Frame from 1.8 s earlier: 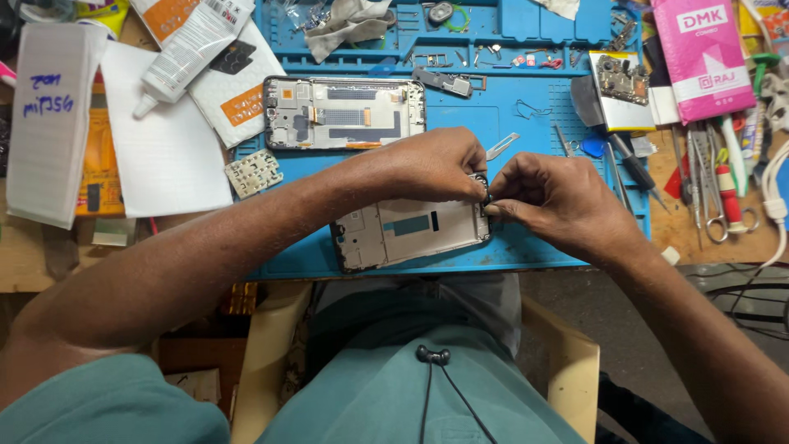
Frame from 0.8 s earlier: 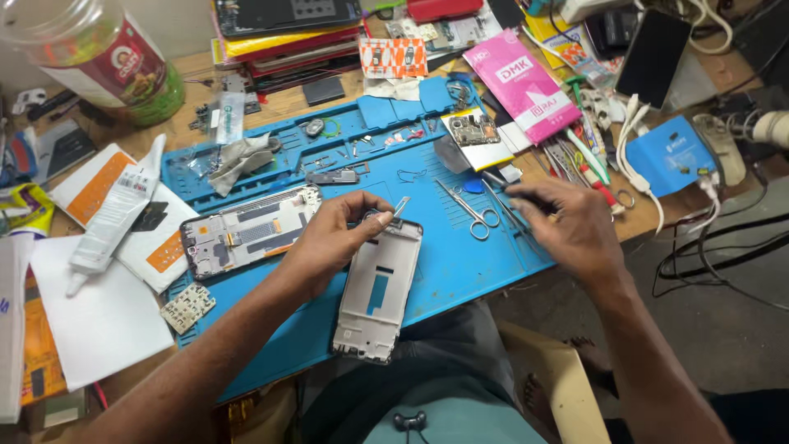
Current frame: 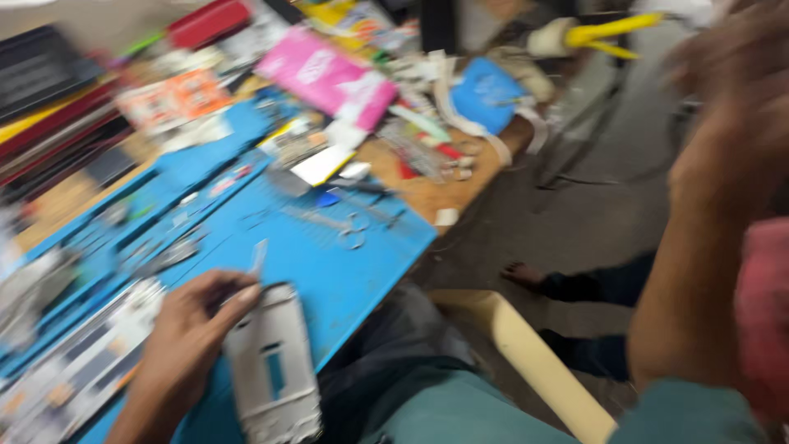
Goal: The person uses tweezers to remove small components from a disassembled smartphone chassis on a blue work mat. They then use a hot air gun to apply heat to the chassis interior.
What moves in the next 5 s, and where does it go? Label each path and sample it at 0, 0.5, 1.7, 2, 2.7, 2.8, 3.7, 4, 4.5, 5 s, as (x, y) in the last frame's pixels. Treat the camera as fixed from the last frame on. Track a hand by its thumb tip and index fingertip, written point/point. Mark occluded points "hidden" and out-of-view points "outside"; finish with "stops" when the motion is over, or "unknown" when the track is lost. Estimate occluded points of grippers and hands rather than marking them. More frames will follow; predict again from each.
white phone chassis with blue slot: (271, 364) (319, 348) (326, 339) (325, 341) (324, 344) (324, 344) (324, 337) (328, 314) (336, 301) (342, 301)
long steel tweezers: (366, 210) hidden (351, 245) (349, 248) (347, 249) (347, 250) (349, 235) (321, 211) (306, 245) (314, 263)
left hand: (257, 293)/(260, 286) (297, 272)/(300, 264) (303, 266)/(310, 257) (301, 265)/(311, 257) (303, 265)/(312, 259) (304, 265)/(312, 258) (299, 263)/(307, 253) (276, 247)/(300, 238) (286, 264)/(298, 235) (292, 268)/(300, 233)
right hand: (670, 50)/(694, 16) (398, 206)/(382, 183) (337, 254)/(342, 239) (336, 257)/(343, 243) (334, 257)/(341, 244) (333, 258)/(340, 245) (340, 238)/(351, 223) (330, 225)/(322, 213) (326, 237)/(295, 232) (332, 237)/(299, 235)

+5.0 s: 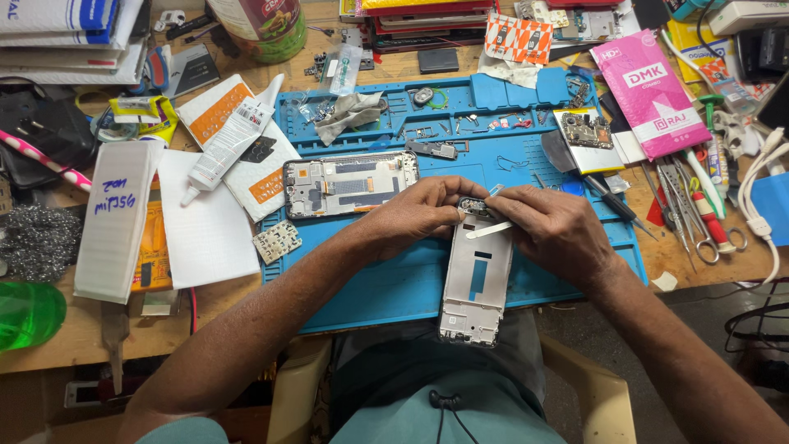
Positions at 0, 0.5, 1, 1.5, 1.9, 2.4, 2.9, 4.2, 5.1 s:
white phone chassis with blue slot: (477, 274) (477, 272) (477, 274) (475, 277) (474, 278) (475, 277) (473, 274) (455, 287) (452, 288)
long steel tweezers: (499, 228) (519, 207) (503, 230) (505, 220) (497, 225) (494, 228) (520, 205) (514, 202) (510, 202)
left hand: (463, 219)/(484, 198) (458, 212)/(485, 201) (454, 211)/(485, 197) (473, 211)/(477, 200) (463, 223)/(476, 200) (463, 227)/(479, 201) (473, 220)/(478, 202) (478, 222)/(471, 215) (475, 223)/(469, 217)
right hand: (510, 220)/(491, 200) (503, 211)/(501, 195) (508, 221)/(496, 201) (494, 221)/(489, 204) (499, 225)/(490, 204) (504, 230)/(491, 205) (495, 217)/(496, 207) (492, 229)/(483, 218) (491, 229)/(484, 219)

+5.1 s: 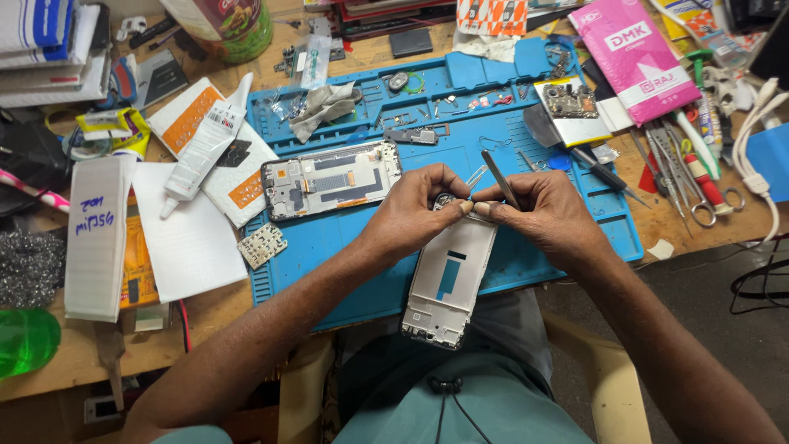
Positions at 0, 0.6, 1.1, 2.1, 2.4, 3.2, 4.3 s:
white phone chassis with blue slot: (450, 274) (452, 277) (454, 280) (417, 252) stops
long steel tweezers: (502, 183) (495, 191) (490, 192) (501, 261) (500, 242) (577, 221) (555, 262)
left hand: (468, 207)/(462, 201) (455, 188)/(466, 191) (454, 189)/(469, 192) (453, 290)/(459, 235) (452, 295)/(465, 236) (458, 302)/(468, 225) (459, 303)/(472, 226)
right hand: (485, 212)/(477, 202) (474, 214)/(478, 212) (469, 218)/(487, 218) (508, 267)/(490, 238) (507, 254)/(485, 228) (550, 220)/(536, 221) (508, 250)/(509, 238)

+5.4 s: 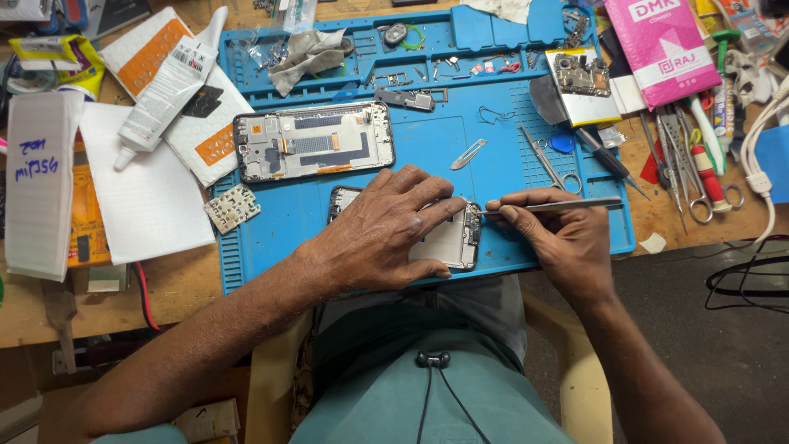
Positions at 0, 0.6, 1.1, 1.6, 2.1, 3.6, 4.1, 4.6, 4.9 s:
long steel tweezers: (550, 207) (553, 214) (552, 214) (555, 213) (548, 227) (546, 231) (549, 229) (556, 224) (572, 216)
left hand: (443, 283)/(461, 205) (443, 283)/(464, 207) (443, 278)/(476, 215) (437, 278)/(472, 213) (437, 274)/(458, 202) (442, 285)/(469, 211) (442, 285)/(467, 211) (438, 277)/(465, 209) (441, 270)/(463, 203)
right hand: (506, 213)/(502, 203) (514, 218)/(513, 205) (506, 218)/(505, 203) (512, 215)/(513, 201) (501, 223)/(499, 208) (499, 226)/(497, 212) (500, 224)/(498, 210) (509, 217)/(508, 205) (524, 204)/(522, 195)

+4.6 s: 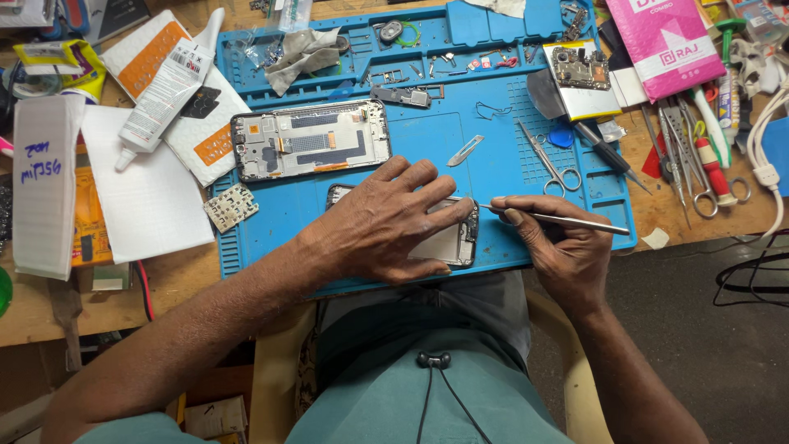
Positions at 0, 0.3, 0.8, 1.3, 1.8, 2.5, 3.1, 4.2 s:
white phone chassis with blue slot: (403, 227) (402, 225) (402, 226) (419, 217) (421, 216) (444, 210) stops
phone display frame with orange flex cable: (311, 141) (311, 141) (311, 141) (311, 141) (311, 141) (311, 141) (372, 133) (445, 83)
long steel tweezers: (555, 220) (570, 210) (597, 191) (620, 176) stops
left hand: (439, 274)/(465, 206) (442, 268)/(463, 200) (438, 264)/(470, 199) (435, 254)/(445, 179) (415, 264)/(423, 176) (369, 198)/(360, 128) (350, 170)/(332, 63) (437, 93)/(380, 20)
right hand: (510, 214)/(509, 202) (524, 201)/(523, 191) (558, 181)/(569, 150) (534, 209)/(526, 185) (483, 241)/(487, 187) (507, 234)/(513, 156) (494, 187)/(517, 115) (489, 150)/(495, 97)

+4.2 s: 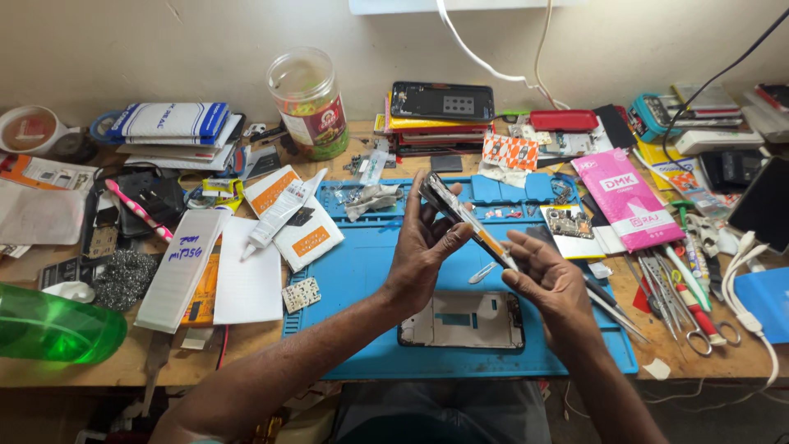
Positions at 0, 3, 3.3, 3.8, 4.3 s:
phone display frame with orange flex cable: (469, 222) (360, 311) (411, 313) (427, 328) (418, 330)
left hand: (462, 228)/(423, 176) (346, 300)/(359, 285) (386, 288)/(406, 271) (405, 303)/(430, 280) (397, 301)/(416, 283)
right hand: (505, 277)/(511, 236) outside outside outside outside

